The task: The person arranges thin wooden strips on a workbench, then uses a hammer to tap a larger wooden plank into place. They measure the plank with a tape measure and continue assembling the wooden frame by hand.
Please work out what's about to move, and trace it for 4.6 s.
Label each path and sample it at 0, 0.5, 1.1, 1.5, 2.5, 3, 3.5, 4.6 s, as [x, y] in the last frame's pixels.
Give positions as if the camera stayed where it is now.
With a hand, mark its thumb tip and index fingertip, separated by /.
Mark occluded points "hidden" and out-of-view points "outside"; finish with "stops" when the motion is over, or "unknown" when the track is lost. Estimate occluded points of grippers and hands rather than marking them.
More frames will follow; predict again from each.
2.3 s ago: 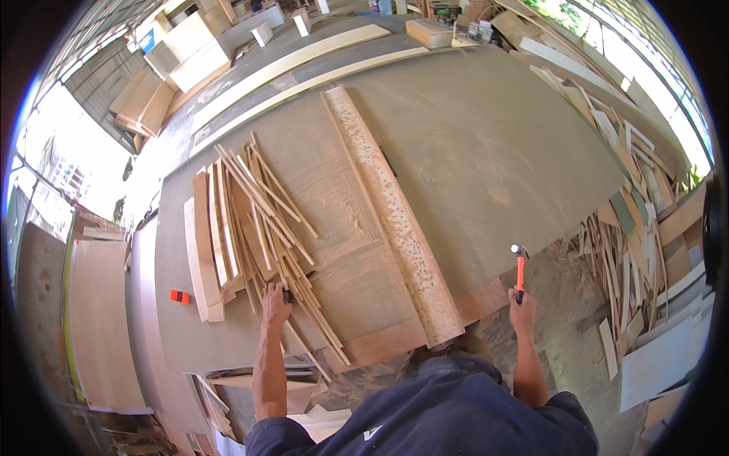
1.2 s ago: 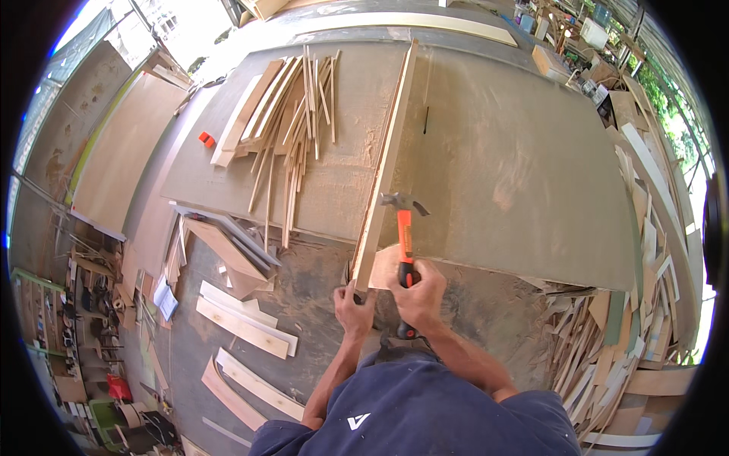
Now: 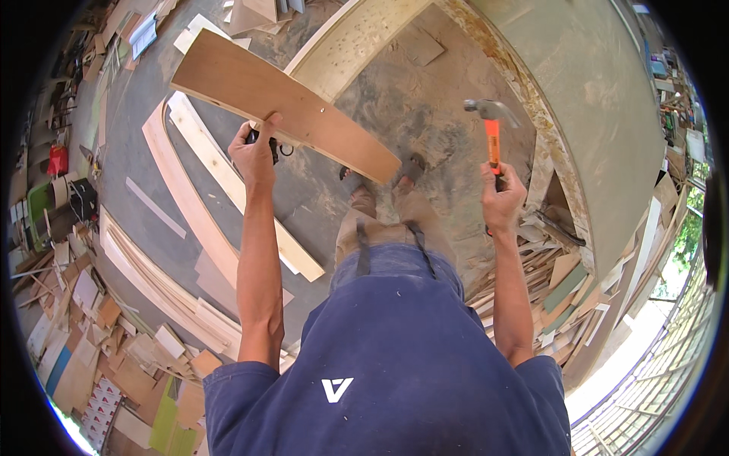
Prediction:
orange and black claw hammer: [494, 154] [437, 65] [439, 77] [506, 128] [491, 62] [507, 44] outside outside
black tape measure: [260, 141] [281, 185] [266, 190] [240, 192] [281, 122] [352, 58] hidden hidden
long speckled wooden assembly with crosspiece: [364, 34] [361, 41] [371, 13] [377, 4] outside outside outside [403, 6]
left hand: [277, 114]/[272, 119] [271, 145]/[278, 153] [255, 153]/[261, 160] [265, 172]/[250, 174] [324, 117]/[312, 96] [375, 68]/[374, 56] [342, 100]/[336, 88] [257, 232]/[251, 210]
right hand: [485, 166]/[488, 165] [455, 95]/[455, 81] [451, 112]/[449, 97] [503, 146]/[497, 142] [485, 64]/[474, 70] [501, 40]/[492, 40] outside outside

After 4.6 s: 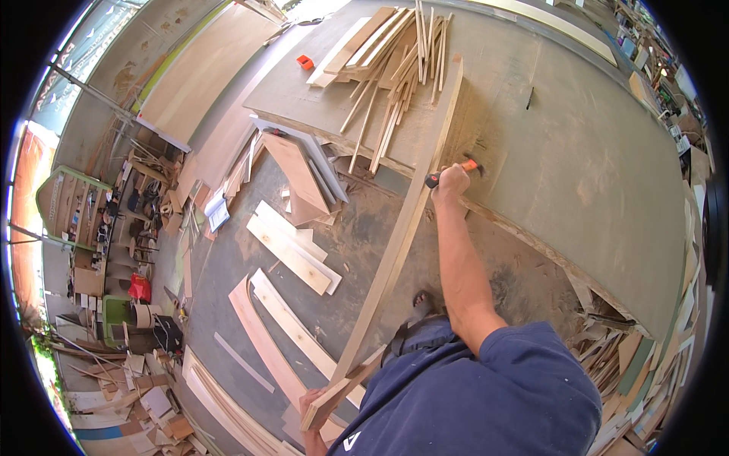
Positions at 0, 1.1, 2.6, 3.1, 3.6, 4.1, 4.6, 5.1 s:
orange and black claw hammer: [464, 169] [423, 153] [509, 129] [516, 148] [506, 128] [568, 176] [598, 212] [592, 221]
long speckled wooden assembly with crosspiece: [410, 217] [386, 204] [479, 147] [496, 135] [485, 119] [491, 116] stops
left hand: [337, 404]/[332, 391] [320, 394]/[310, 385] [415, 292]/[409, 278] [448, 262]/[444, 242] [448, 236]/[445, 218] [449, 227]/[450, 211] [443, 229]/[433, 218] [425, 216]/[424, 216]
right hand: [451, 163]/[444, 165] [418, 156]/[413, 163] [482, 138]/[506, 137] [496, 153]/[506, 158] [487, 140]/[503, 137] [555, 192]/[567, 182] [581, 220]/[592, 217] [480, 178]/[488, 177]

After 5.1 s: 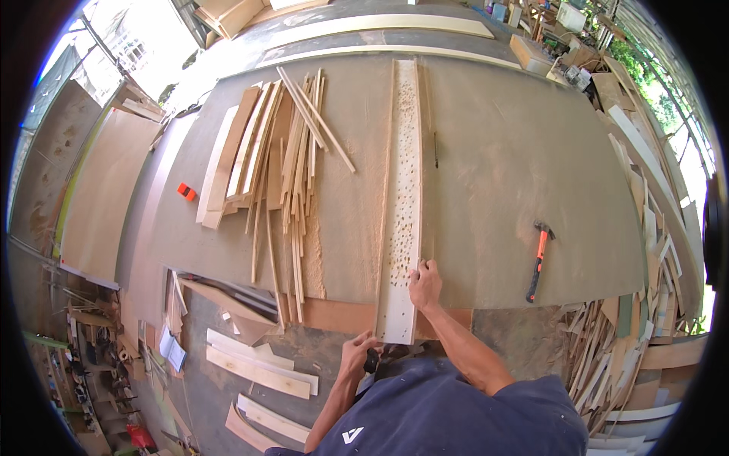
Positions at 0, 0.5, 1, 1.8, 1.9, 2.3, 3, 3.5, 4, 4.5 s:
black tape measure: [370, 361] [351, 363] [396, 324] [446, 447] [444, 449] outside [399, 434] [405, 433] [403, 435] [449, 419]
long speckled wooden assembly with crosspiece: [403, 194] [393, 196] [386, 205] [386, 205] [386, 205] hidden hidden hidden hidden hidden
left hand: [374, 340]/[372, 333] [354, 340]/[355, 334] [380, 304]/[390, 294] [454, 450]/[438, 452] outside outside [444, 454]/[445, 450] outside/[447, 455] outside outside
right hand: [411, 272]/[418, 265] [396, 273]/[405, 264] [402, 339]/[387, 311] [453, 449]/[442, 447] [453, 449]/[442, 448] outside/[436, 455] [401, 436]/[396, 433] [408, 435]/[401, 433] [406, 438]/[399, 435] [449, 424]/[441, 418]

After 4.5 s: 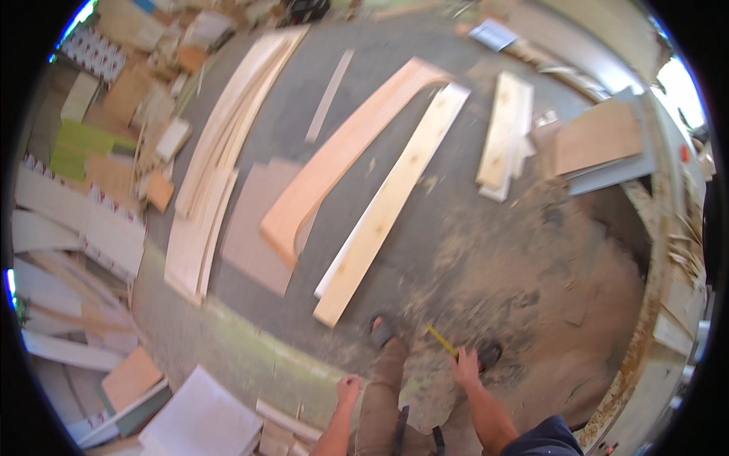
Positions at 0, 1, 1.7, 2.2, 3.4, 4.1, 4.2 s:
black tape measure: [459, 358] [638, 407] [651, 395] [649, 396] [649, 394] [678, 325] [680, 314]
long speckled wooden assembly with crosspiece: hidden [677, 333] [662, 322] [658, 328] [657, 328] [660, 337] [660, 337]
left hand: [360, 377]/[360, 377] [672, 343]/[675, 330] [650, 336]/[666, 310] [648, 344]/[666, 320] stops
right hand: [451, 358]/[460, 347] [635, 404]/[638, 401] [650, 393]/[649, 394] [649, 394]/[648, 394] [648, 393]/[647, 393] [676, 315]/[681, 311] [677, 303]/[681, 297]

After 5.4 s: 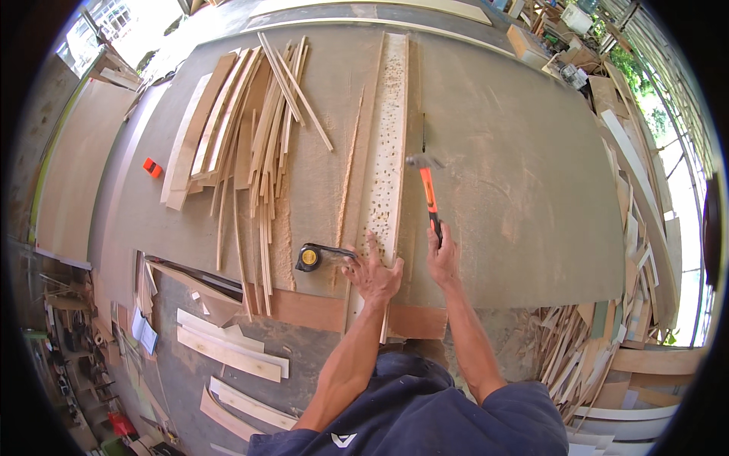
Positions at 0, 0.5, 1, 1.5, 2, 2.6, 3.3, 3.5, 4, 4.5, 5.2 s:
orange and black claw hammer: [431, 199] [420, 176] [405, 121] [390, 85] [365, 122] [338, 172] stops
long speckled wooden assembly with crosspiece: [385, 171] [384, 167] [385, 157] [381, 161] [388, 142] [393, 138] [378, 187] stops
left hand: [399, 263]/[368, 232] [398, 264]/[366, 235] [400, 264]/[368, 235] [400, 265]/[368, 237] [401, 264]/[369, 238] [397, 257]/[364, 230] [399, 408]/[381, 413] [440, 434]/[431, 435] outside outside outside
right hand: [431, 230]/[438, 222] [422, 208]/[425, 205] [408, 150]/[411, 146] [390, 107]/[398, 99] [361, 153]/[373, 136] [530, 287]/[535, 283] [600, 283]/[591, 286] [595, 287]/[597, 288] [585, 272]/[588, 270] [444, 402]/[446, 397] [440, 455]/[430, 451]

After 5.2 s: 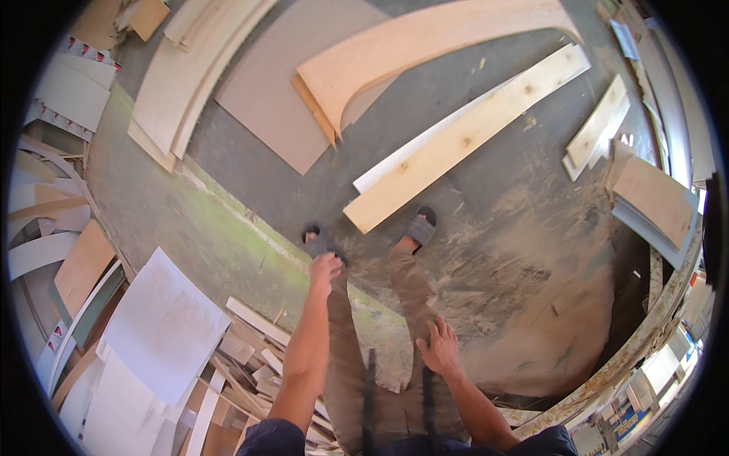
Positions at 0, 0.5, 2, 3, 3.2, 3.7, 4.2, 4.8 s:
long pale plank with knots: [467, 139] [435, 155] [282, 225] hidden hidden [600, 375] [600, 322] [594, 307]
left hand: [330, 254]/[333, 255] [349, 216]/[342, 209] [100, 412]/[103, 384] unknown
right hand: [420, 341]/[432, 322] [398, 346]/[412, 332] [413, 170]/[405, 174] unknown

